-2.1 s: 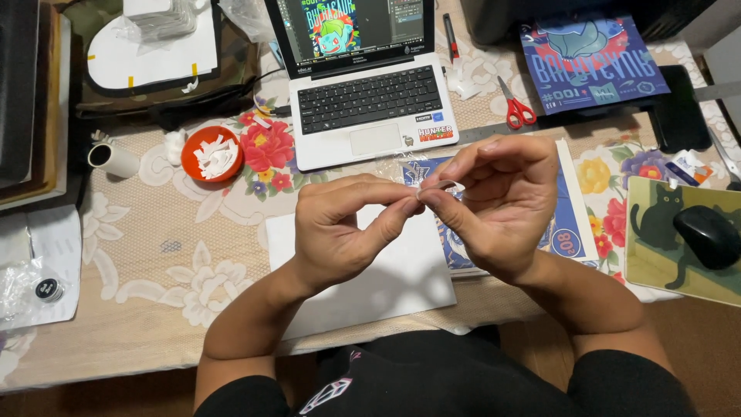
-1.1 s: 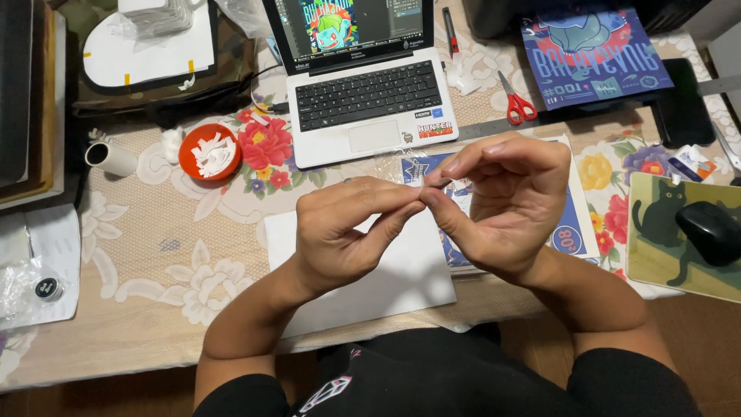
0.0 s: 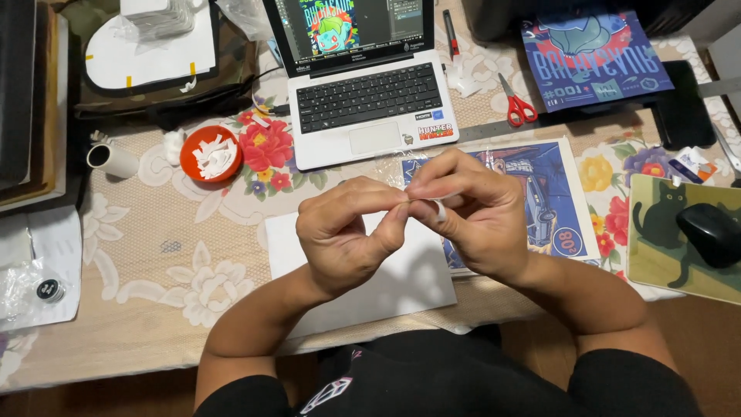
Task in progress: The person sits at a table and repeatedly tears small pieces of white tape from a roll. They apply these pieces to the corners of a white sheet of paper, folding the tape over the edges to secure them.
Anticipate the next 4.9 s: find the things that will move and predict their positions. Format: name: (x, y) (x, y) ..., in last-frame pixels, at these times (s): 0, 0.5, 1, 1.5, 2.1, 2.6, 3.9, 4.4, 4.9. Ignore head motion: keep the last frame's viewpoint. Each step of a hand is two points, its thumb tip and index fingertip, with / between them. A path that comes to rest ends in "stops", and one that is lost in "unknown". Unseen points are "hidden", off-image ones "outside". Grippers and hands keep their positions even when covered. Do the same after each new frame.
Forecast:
small white tape strip: (437, 206) (433, 194) (424, 196) (429, 193) stops
left hand: (412, 206)/(403, 203) (414, 210)/(408, 211) (404, 208)/(402, 210) (425, 215)/(417, 191) (412, 198)/(414, 186) (412, 198)/(412, 190) stops
right hand: (417, 210)/(418, 195) (431, 195)/(420, 197) (433, 205)/(449, 187) (431, 198)/(437, 187) stops

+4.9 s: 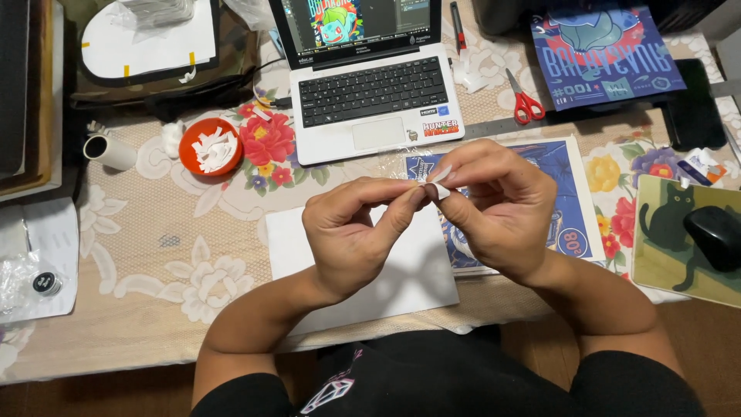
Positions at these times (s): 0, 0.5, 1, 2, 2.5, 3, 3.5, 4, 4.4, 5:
small white tape strip: (438, 186) (437, 186) (444, 186) (441, 190) (455, 219) (459, 217) (448, 212) (449, 198) (425, 200) (457, 217)
left hand: (418, 196)/(414, 188) (421, 203)/(419, 195) (422, 204)/(416, 195) (424, 204)/(419, 207) (446, 229)/(446, 216) (444, 226)/(438, 219) (436, 219)/(436, 220) (454, 229)/(441, 196) (426, 212)/(423, 212) (445, 228)/(454, 229)
right hand: (440, 197)/(451, 186) (440, 195)/(471, 163) (433, 194)/(470, 176) (433, 211)/(442, 163) (464, 170)/(451, 217) (552, 131)/(461, 183) (461, 183)/(452, 206) (465, 165)/(457, 185) (422, 206)/(424, 195) (460, 164)/(457, 216)

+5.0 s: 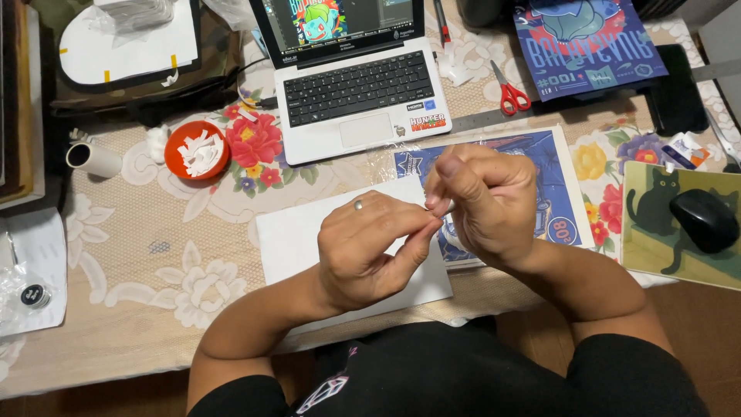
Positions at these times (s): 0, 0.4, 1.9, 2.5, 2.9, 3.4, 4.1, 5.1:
white paper sheet: (307, 243) (307, 243) (307, 243) (307, 243) (307, 243) (342, 261) (299, 153) (340, 84)
small white tape strip: (442, 210) (440, 198) (433, 201) (283, 121) (195, 154) hidden hidden hidden
left hand: (431, 221)/(440, 222) (418, 219)/(422, 219) (401, 211)/(396, 215) (257, 138)/(258, 144) (181, 155)/(184, 163) (258, 197)/(248, 204) (351, 373)/(380, 317) (377, 166)/(380, 134)
right hand: (444, 157)/(443, 209) (521, 130)/(454, 162) (408, 211)/(418, 208) (435, 150)/(438, 150) (394, 200)/(393, 176) (380, 230)/(370, 176) (395, 138)/(401, 123) (416, 171)/(428, 180)

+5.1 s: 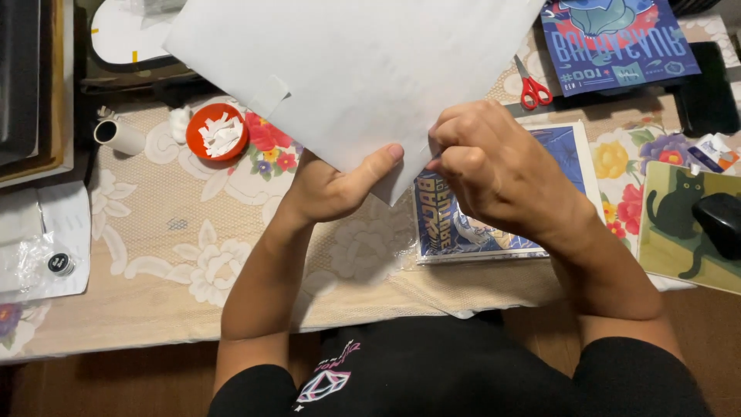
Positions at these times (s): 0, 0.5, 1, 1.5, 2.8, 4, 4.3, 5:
white paper sheet: (365, 52) (370, 57) (375, 56) (389, 55) (374, 54) (491, 66) (450, 54) (326, 216)
small white tape strip: hidden (436, 155) (429, 160) (422, 162) hidden hidden hidden hidden
left hand: (394, 149)/(398, 117) (366, 118)/(375, 82) (386, 131)/(385, 106) (369, 110)/(366, 127) (354, 136)/(340, 109) (371, 135)/(400, 96) (318, 130)/(345, 79) (271, 253)/(279, 225)
right hand: (433, 154)/(444, 163) (435, 166)/(459, 167) (434, 162)/(456, 162) (440, 156)/(450, 171) (436, 171)/(422, 176) (449, 172)/(441, 177) (433, 151)/(426, 155) (547, 78)/(573, 68)

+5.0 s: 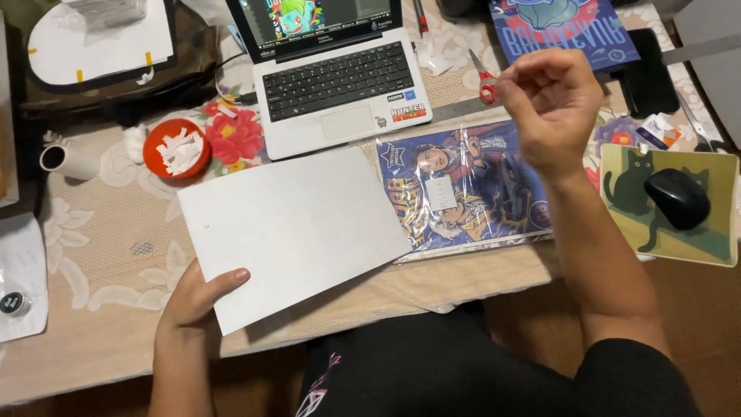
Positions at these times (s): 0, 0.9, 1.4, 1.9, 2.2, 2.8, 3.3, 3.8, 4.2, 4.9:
white paper sheet: (295, 232) (308, 253) stops
small white tape strip: hidden (500, 93) (491, 97) (477, 110) (416, 135) (347, 128) (361, 128) (363, 141) stops
white tape backing strip: hidden hidden hidden (446, 84) (381, 109) (337, 115) (333, 124) (334, 120) (331, 119) (326, 124)
left hand: (245, 273)/(252, 243) (426, 77)/(427, 82) (428, 64)/(434, 65) (439, 86)/(440, 89) (365, 122)/(370, 113) (320, 137)/(321, 120) (330, 150)/(303, 125) (326, 156)/(293, 139) (326, 158)/(294, 143) (326, 159)/(298, 144)
right hand: (499, 79)/(523, 68) (490, 94)/(518, 75) (484, 97)/(512, 79) (466, 116)/(496, 86) (400, 152)/(429, 97) (335, 141)/(367, 81) (347, 143)/(379, 86) (345, 151)/(391, 99) stops

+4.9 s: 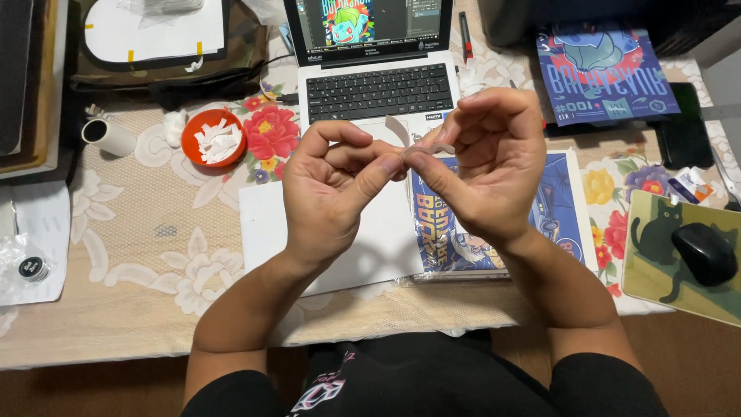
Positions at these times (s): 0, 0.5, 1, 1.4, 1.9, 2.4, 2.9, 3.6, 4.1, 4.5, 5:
small white tape strip: (433, 147) (436, 148) (434, 156) (429, 159) (433, 167) (438, 171) (441, 166) (428, 166) (419, 169) (427, 166) (435, 164)
white tape backing strip: (398, 130) (398, 137) (406, 136) (416, 131) (426, 139) (427, 142) (415, 156) (431, 148) hidden hidden hidden
left hand: (391, 163)/(364, 145) (392, 166)/(370, 149) (402, 173)/(372, 154) (400, 175)/(367, 156) (400, 179)/(365, 163) (404, 189)/(367, 171) (412, 199)/(379, 186) (394, 197)/(355, 186) (413, 186)/(397, 170) (413, 182)/(401, 173) (411, 180)/(410, 184)
right hand: (410, 155)/(467, 112) (411, 160)/(464, 112) (413, 164)/(461, 115) (414, 166)/(464, 118) (412, 172)/(467, 120) (415, 179)/(471, 120) (418, 186)/(464, 113) (411, 188)/(438, 129) (418, 178)/(456, 128) (416, 176)/(458, 130) (420, 173)/(457, 145)

